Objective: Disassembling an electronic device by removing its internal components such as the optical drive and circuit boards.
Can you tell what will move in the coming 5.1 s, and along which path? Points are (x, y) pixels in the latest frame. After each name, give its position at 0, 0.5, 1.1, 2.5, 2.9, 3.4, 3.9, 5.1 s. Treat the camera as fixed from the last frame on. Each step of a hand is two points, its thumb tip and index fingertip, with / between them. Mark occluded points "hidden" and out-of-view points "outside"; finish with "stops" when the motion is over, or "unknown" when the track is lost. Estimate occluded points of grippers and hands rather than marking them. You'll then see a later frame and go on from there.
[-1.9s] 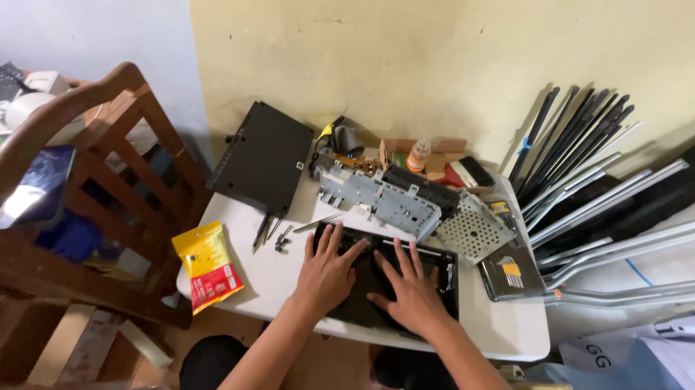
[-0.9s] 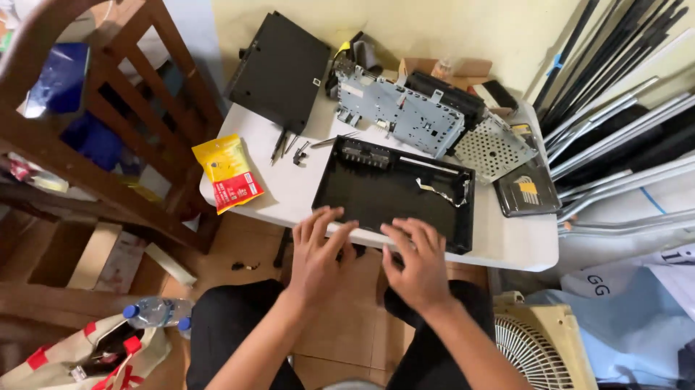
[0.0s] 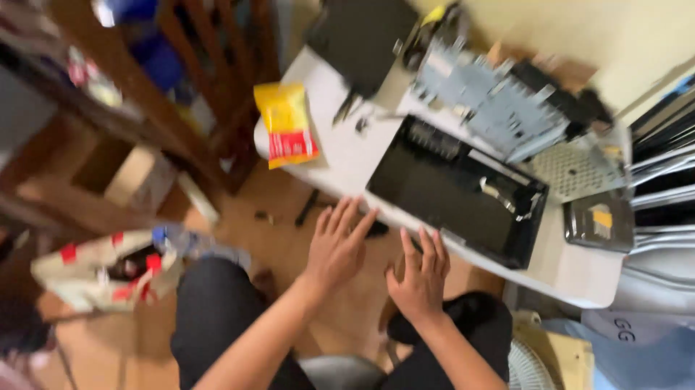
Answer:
black plastic fan bracket with vent grille and white wire: (375, 229) hidden hidden hidden hidden (326, 224) (323, 222) (439, 163)
left hand: (358, 241)/(375, 209) (345, 231)/(361, 209) (366, 242)/(361, 233) (338, 231)/(333, 230) (339, 234)/(336, 233) (316, 228)/(304, 223) (306, 235)/(304, 232) (379, 173)/(385, 161)
right hand: (392, 258)/(404, 233) (392, 261)/(389, 226) (365, 259)/(370, 246) (340, 251)/(348, 238) (334, 263)/(342, 247) (308, 268)/(308, 260) (309, 285)/(306, 260) (449, 217)/(443, 195)

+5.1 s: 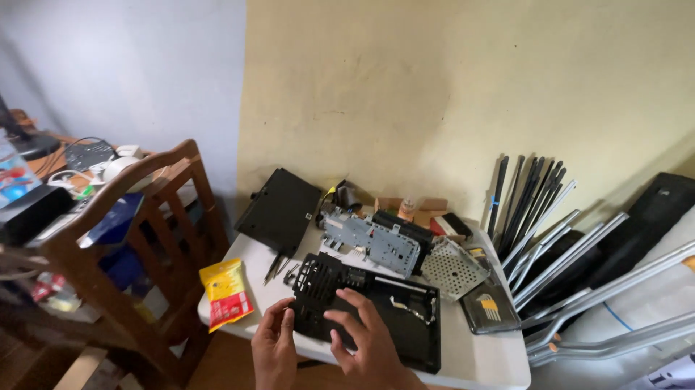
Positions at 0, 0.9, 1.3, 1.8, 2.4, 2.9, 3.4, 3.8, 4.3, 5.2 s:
black plastic fan bracket with vent grille and white wire: (318, 292) (368, 279) (360, 289) (361, 296) (364, 303) (362, 291) (348, 256) (336, 260) (357, 295) (357, 293)
black cooling fan: hidden (387, 279) (384, 296) (383, 302) (391, 311) (393, 295) (379, 267) (362, 272) (383, 299) (378, 304)
left hand: (289, 312)/(293, 302) (342, 283)/(337, 274) (337, 286)/(338, 280) (339, 300)/(339, 292) (344, 301)/(349, 295) (340, 300)/(344, 303) (328, 264)/(320, 277) (312, 272)/(308, 285) (336, 304)/(342, 300) (337, 301)/(337, 279)
right hand: (334, 331)/(326, 315) (387, 285)/(397, 276) (379, 308)/(391, 287) (391, 311)/(395, 299) (390, 323)/(390, 301) (411, 313)/(417, 300) (382, 285)/(394, 246) (361, 294)/(373, 254) (382, 322)/(389, 290) (362, 332)/(371, 289)

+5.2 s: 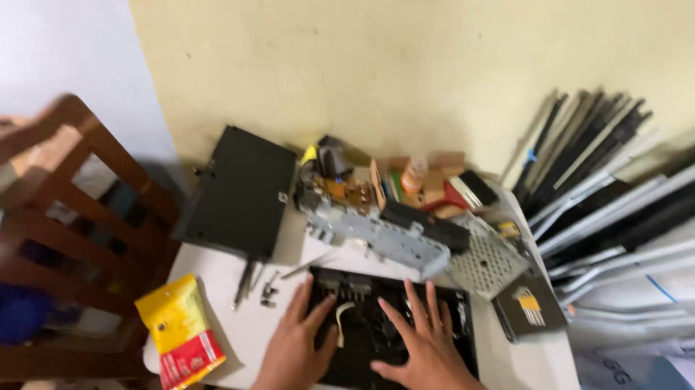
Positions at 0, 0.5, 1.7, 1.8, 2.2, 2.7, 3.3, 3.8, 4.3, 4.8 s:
black plastic fan bracket with vent grille and white wire: (365, 322) (365, 322) (365, 322) (365, 322) (365, 322) (364, 336) (372, 332) stops
gray slotted port module with ribbon: (344, 287) (344, 287) (344, 287) (344, 287) (344, 287) (348, 288) (352, 289) (349, 278) (367, 332) (361, 353)
left hand: (336, 328)/(333, 296) (325, 317)/(334, 284) (335, 311)/(343, 296) (337, 314)/(343, 299) (346, 319)/(345, 304) (329, 311)/(336, 277) (333, 303)/(338, 278) (330, 296)/(331, 274) (353, 353)/(352, 325) (347, 370)/(348, 340)
right hand: (373, 365)/(379, 300) (374, 355)/(380, 294) (385, 355)/(387, 300) (380, 354)/(384, 303) (380, 358)/(389, 306) (385, 369)/(386, 321) (384, 359)/(386, 317) (400, 333)/(406, 294) (394, 351)/(399, 325) (393, 373)/(401, 353)

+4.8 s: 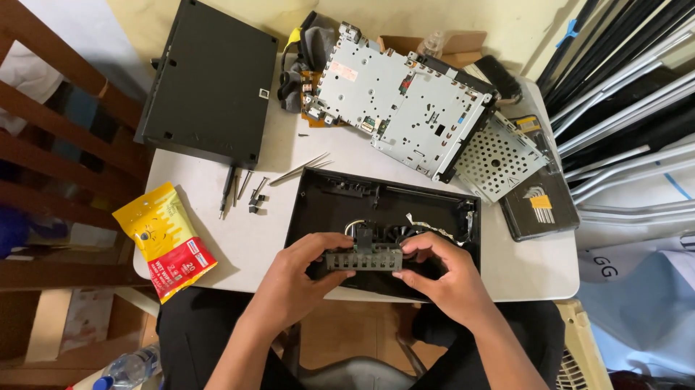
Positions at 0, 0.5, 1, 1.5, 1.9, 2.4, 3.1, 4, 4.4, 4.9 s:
black plastic fan bracket with vent grille and white wire: (375, 231) (372, 237) (380, 241) (374, 236) (368, 242) (371, 253) (373, 256) (389, 253) (390, 241) (381, 240)
black cooling fan: (404, 237) (401, 244) (411, 248) (409, 241) (397, 243) (399, 255) (403, 260) (435, 207) (445, 210) (454, 226)
gray slotted port module with ribbon: (364, 258) (316, 143) (322, 145) stops
left hand: (349, 274)/(350, 245) (305, 156)/(310, 128) (308, 156)/(309, 134) (365, 251)/(377, 213) (350, 218)/(369, 218) (361, 225)/(377, 232) (355, 230)/(370, 233) (350, 232)/(364, 225) (345, 231)/(363, 223) (344, 236)/(355, 212)
right hand: (398, 275)/(406, 257) (406, 271)/(403, 223) (409, 275)/(412, 226) (406, 259)/(417, 224) (395, 261)/(402, 224) (405, 237)/(398, 230) (412, 247)/(412, 239) (454, 214)/(455, 200) (459, 223)/(456, 200) (472, 213)/(463, 204)

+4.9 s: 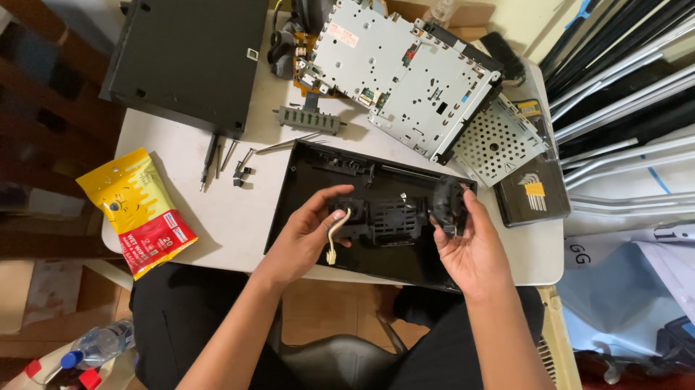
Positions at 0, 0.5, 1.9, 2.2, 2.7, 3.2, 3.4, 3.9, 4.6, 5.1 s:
black plastic fan bracket with vent grille and white wire: (380, 220) (369, 219) (222, 157) (252, 136) (248, 143) stops
black cooling fan: (448, 208) (443, 206) (373, 230) (287, 183) (264, 163) (277, 93) stops
white ribbon cable: (404, 197) (404, 197) (404, 197) (404, 197) (404, 197) (422, 212) (486, 202) (527, 179) (432, 222) (432, 222)
left hand: (336, 214)/(348, 189) (350, 237)/(356, 207) (260, 187)/(234, 186) (248, 164)/(230, 134) (257, 170)/(239, 141) (273, 96)/(267, 74) (274, 88)/(267, 72) (341, 147)/(338, 125) (357, 213)/(359, 189) (357, 212)/(360, 189)
right hand: (467, 196)/(459, 187) (455, 216)/(452, 188) (366, 217)/(354, 198) (286, 169)/(286, 153) (314, 179)/(316, 151) (425, 221)/(426, 218) (478, 201)/(465, 200) (517, 178)/(512, 173) (506, 149)/(497, 141) (457, 101)/(482, 98)

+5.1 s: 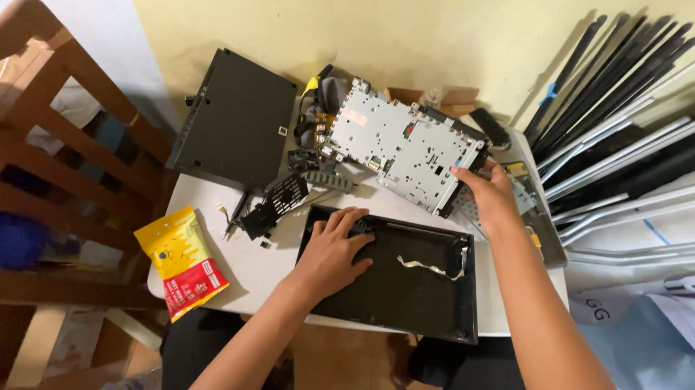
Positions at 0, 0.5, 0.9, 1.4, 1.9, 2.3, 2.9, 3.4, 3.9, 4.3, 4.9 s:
metal mainboard chassis with black optical drive: (406, 147) (407, 155) (414, 147) (383, 179) (377, 195) (363, 209) (359, 223) (363, 221) (371, 224) stops
left hand: (368, 261)/(370, 241) (367, 260)/(369, 241) (369, 260)/(370, 241) (314, 163)/(344, 158) (356, 220)/(314, 188) (304, 219)/(328, 232) (350, 253)/(349, 228) (367, 254)/(350, 231) (360, 243)/(353, 220) (354, 230)/(360, 240) (350, 233)/(355, 237)
right hand: (449, 167)/(472, 164) (445, 169)/(458, 167) (459, 168)/(477, 160) (427, 252)/(440, 214) (433, 265)/(418, 235) (427, 269)/(402, 267) (406, 269)/(447, 194) (418, 268)/(442, 196) (416, 270)/(443, 201) (392, 327)/(404, 229) (399, 336)/(407, 230)

